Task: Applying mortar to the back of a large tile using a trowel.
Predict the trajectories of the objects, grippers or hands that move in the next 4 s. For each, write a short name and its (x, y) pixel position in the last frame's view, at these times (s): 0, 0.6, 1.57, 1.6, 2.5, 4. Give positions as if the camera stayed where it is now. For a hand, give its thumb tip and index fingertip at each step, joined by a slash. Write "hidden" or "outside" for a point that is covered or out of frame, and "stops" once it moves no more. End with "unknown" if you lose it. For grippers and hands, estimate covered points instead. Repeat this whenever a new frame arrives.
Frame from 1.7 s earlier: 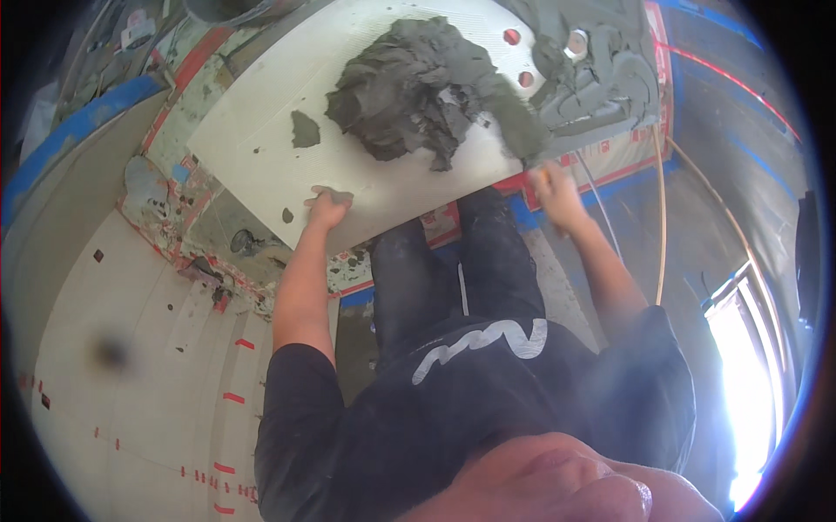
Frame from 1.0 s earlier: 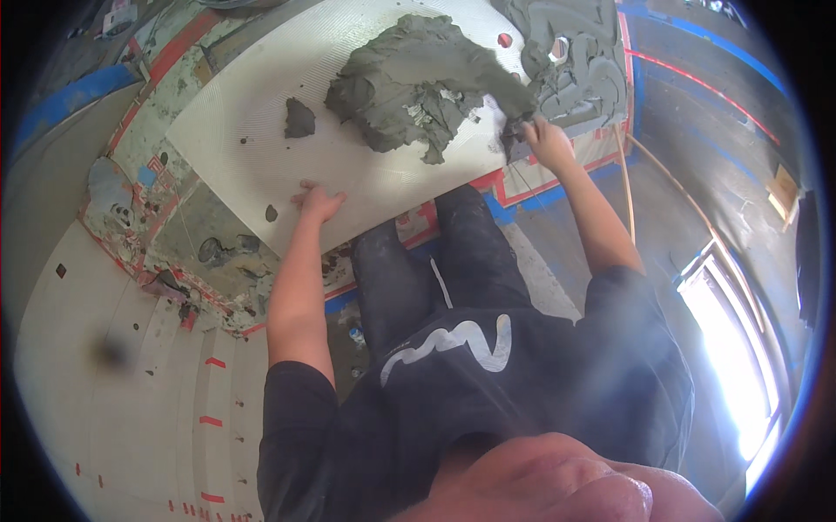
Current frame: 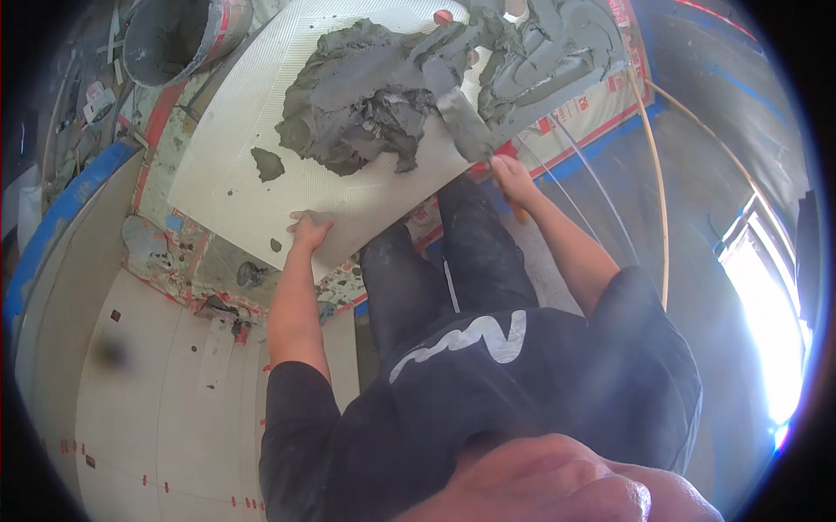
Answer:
trowel with orange handle: (478, 141) (505, 113) (553, 73) (559, 71) (512, 130) (381, 122)
left hand: (334, 223)/(290, 214) (337, 218)/(291, 210) (335, 218)/(293, 210) (337, 218)/(296, 209) (345, 210)/(302, 205) (345, 211)/(302, 205)
right hand: (496, 163)/(494, 171) (507, 124)/(512, 137) (563, 88)/(573, 90) (567, 85)/(575, 88) (519, 153)/(528, 153) (406, 137)/(418, 118)

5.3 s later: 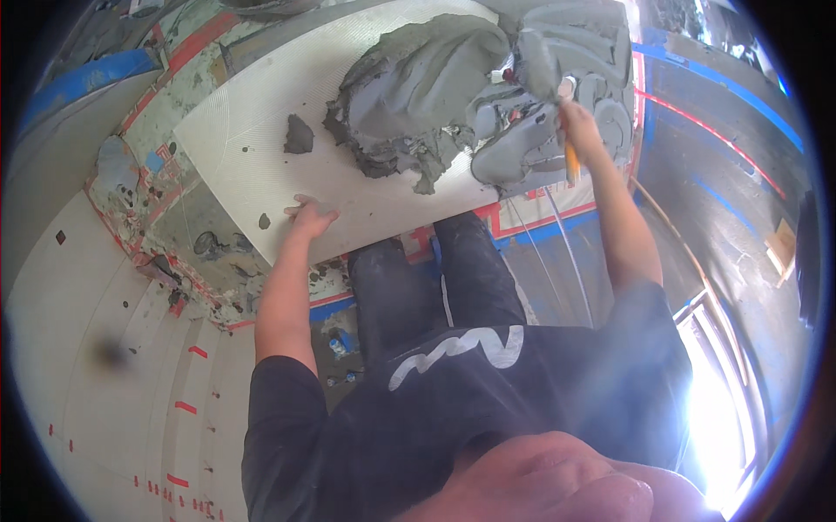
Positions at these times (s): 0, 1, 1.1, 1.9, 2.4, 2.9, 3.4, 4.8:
trowel with orange handle: (551, 86) (394, 174) (366, 188) (356, 193) (348, 163) (365, 196) (322, 158) (278, 112)
left hand: (337, 213)/(294, 196) (322, 226)/(298, 204) (316, 231)/(299, 209) (285, 248)/(277, 243) (289, 251)/(280, 245) (288, 255)/(281, 249) (294, 248)/(279, 244) (303, 243)/(282, 242)
right hand: (561, 99)/(558, 115) (409, 185)/(410, 175) (389, 188)/(393, 180) (375, 201)/(382, 192) (365, 164)/(376, 157) (381, 214)/(382, 205) (343, 163)/(328, 148) (292, 115)/(294, 100)

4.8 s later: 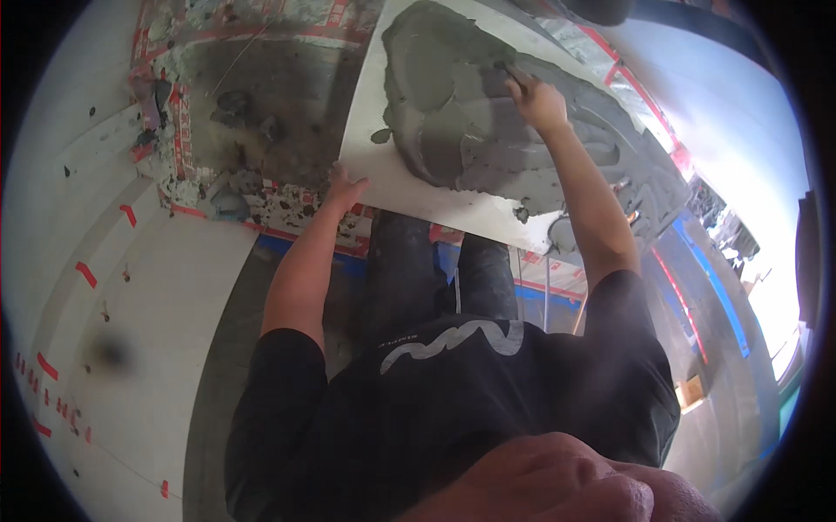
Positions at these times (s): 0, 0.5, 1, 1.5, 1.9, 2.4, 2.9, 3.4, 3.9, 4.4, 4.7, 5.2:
trowel with orange handle: (494, 70) (627, 173) (679, 166) (560, 80) (403, 4) (387, 39) (414, 38) (595, 135) (579, 147) (629, 208) (583, 186) (598, 208)
left hand: (368, 180)/(336, 162) (375, 204)/(364, 198) (453, 243)/(445, 241) (439, 237)/(435, 234) (427, 231)/(425, 227) (427, 229)/(424, 225) (428, 228)/(425, 226) (437, 232)/(434, 227) (439, 234)/(435, 227) (432, 247)/(411, 224) (441, 261)/(421, 235) (421, 263)/(405, 234)
right hand: (510, 89)/(512, 77) (633, 190)/(623, 192) (663, 150)/(658, 156) (563, 94)/(550, 102) outside/(405, 1) (376, 60)/(375, 67) (422, 61)/(428, 64) (598, 159)/(597, 155) (582, 173)/(573, 171) (628, 219)/(617, 217) (581, 208)/(570, 206) (593, 230)/(581, 231)

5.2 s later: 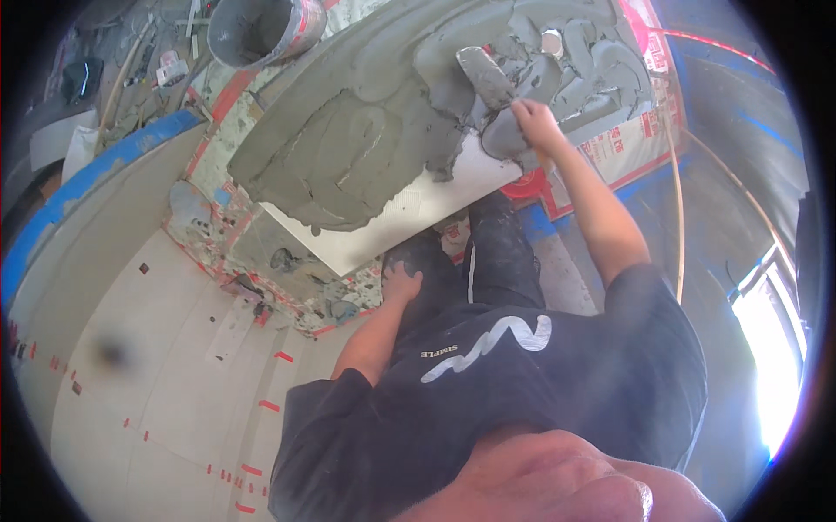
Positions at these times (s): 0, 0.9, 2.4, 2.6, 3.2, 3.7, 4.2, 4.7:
trowel with orange handle: (496, 89) (448, 125) (288, 135) (334, 197) (255, 161) (318, 273) (297, 169) (376, 122)
left hand: (421, 275)/(399, 262) (404, 281)/(391, 279) stops
right hand: (515, 111)/(515, 122) (454, 140)/(456, 140) (299, 141)/(307, 135) (354, 207)/(348, 191) (262, 167)/(276, 156) (332, 273)/(335, 263) (294, 162)/(308, 152) (394, 138)/(399, 147)

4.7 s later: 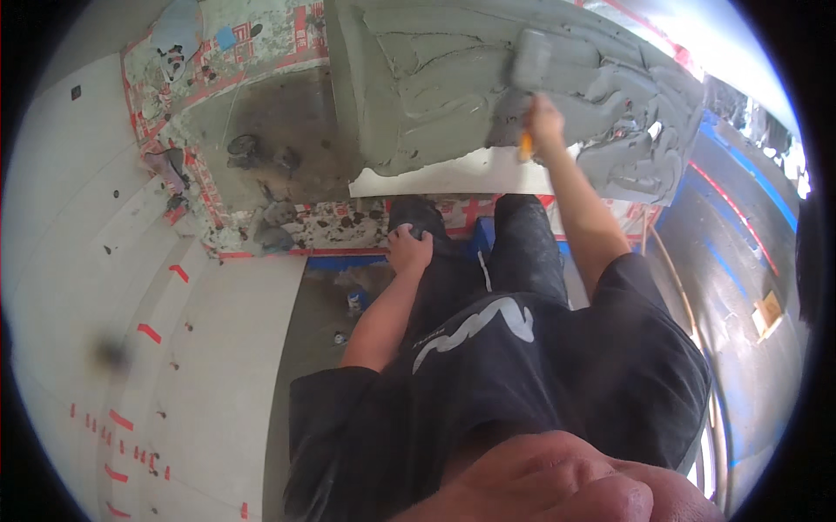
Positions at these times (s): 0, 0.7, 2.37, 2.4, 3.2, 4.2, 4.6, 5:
trowel with orange handle: (532, 78) (552, 161) (496, 215) (491, 217) (507, 230) (385, 207) (450, 36) outside
left hand: (426, 235)/(408, 226) (424, 223)/(408, 209) (346, 238)/(332, 217) (344, 237)/(331, 217) (306, 220)/(294, 205) (259, 48)/(257, 39) outside outside
right hand: (537, 103)/(531, 112) (566, 177)/(563, 184) (487, 228)/(483, 228) (480, 236)/(477, 236) (501, 236)/(491, 246) (379, 221)/(366, 232) (438, 54)/(431, 76) outside

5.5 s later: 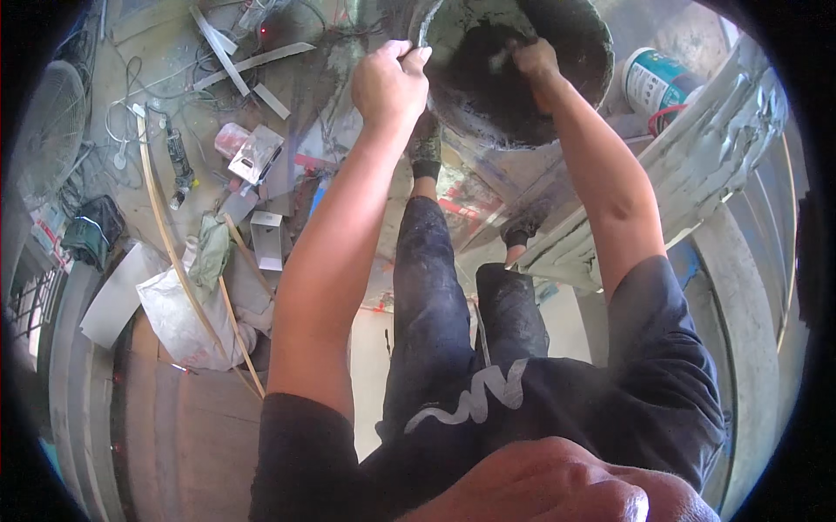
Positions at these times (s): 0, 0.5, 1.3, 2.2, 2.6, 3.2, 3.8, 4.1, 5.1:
trowel with orange handle: (507, 57) (490, 58) (655, 280) (572, 166) (481, 47) (557, 169) (604, 295) (606, 305) (621, 300)
left hand: (417, 55)/(397, 52) (405, 49)/(389, 47) (450, 277)/(431, 258) (460, 277)/(449, 267) (453, 267)/(441, 264) (460, 269)/(446, 264) (483, 293)/(477, 284) (509, 298)/(504, 292) (518, 287)/(504, 266)
right hand: (495, 46)/(507, 51) (489, 57)/(500, 63) (643, 308)/(639, 300) (575, 212)/(578, 211) (478, 43)/(491, 50) (569, 222)/(566, 208) (598, 308)/(596, 304) (591, 323)/(591, 317) (608, 320)/(602, 313)

